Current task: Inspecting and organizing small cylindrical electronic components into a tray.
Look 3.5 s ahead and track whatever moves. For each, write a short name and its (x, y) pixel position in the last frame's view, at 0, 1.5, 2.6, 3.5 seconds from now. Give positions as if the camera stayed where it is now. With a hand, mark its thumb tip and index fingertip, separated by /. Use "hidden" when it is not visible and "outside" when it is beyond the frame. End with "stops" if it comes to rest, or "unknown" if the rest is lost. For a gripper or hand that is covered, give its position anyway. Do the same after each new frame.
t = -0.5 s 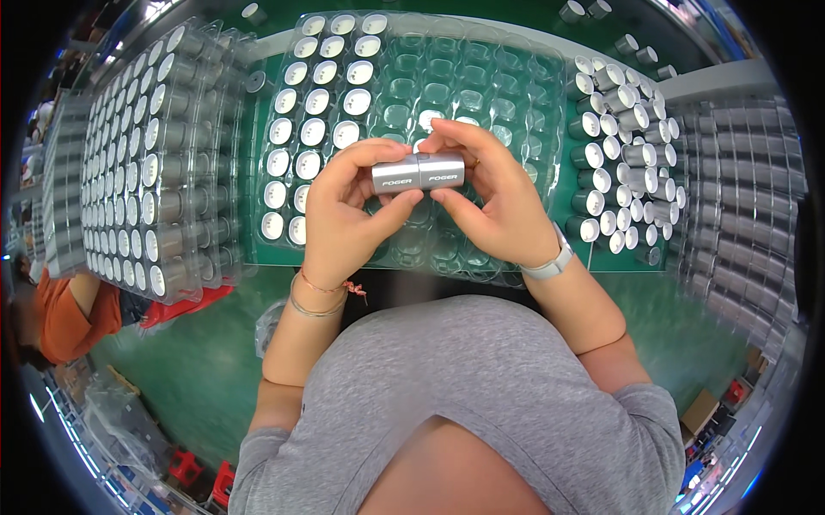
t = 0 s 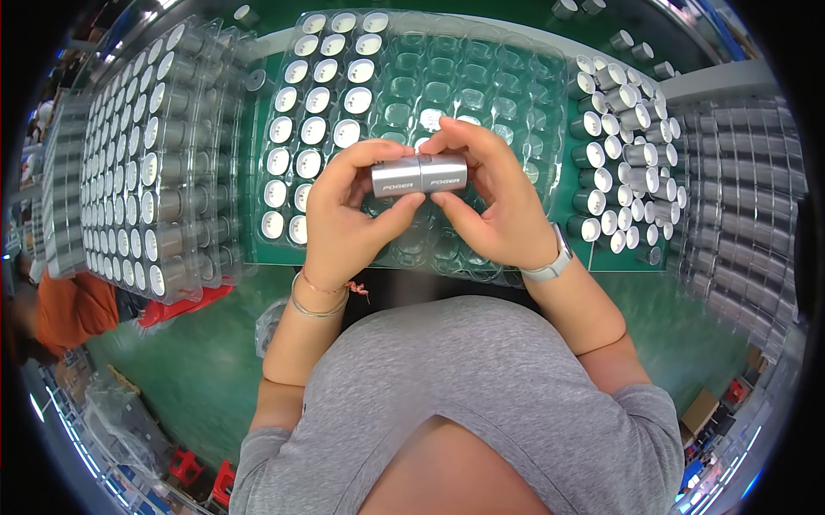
left hand: (416, 200)/(400, 151) (413, 194)/(403, 155) (415, 197)/(379, 122) unknown
right hand: (442, 198)/(438, 120) (442, 193)/(430, 140) (440, 192)/(433, 134) (441, 193)/(433, 130)

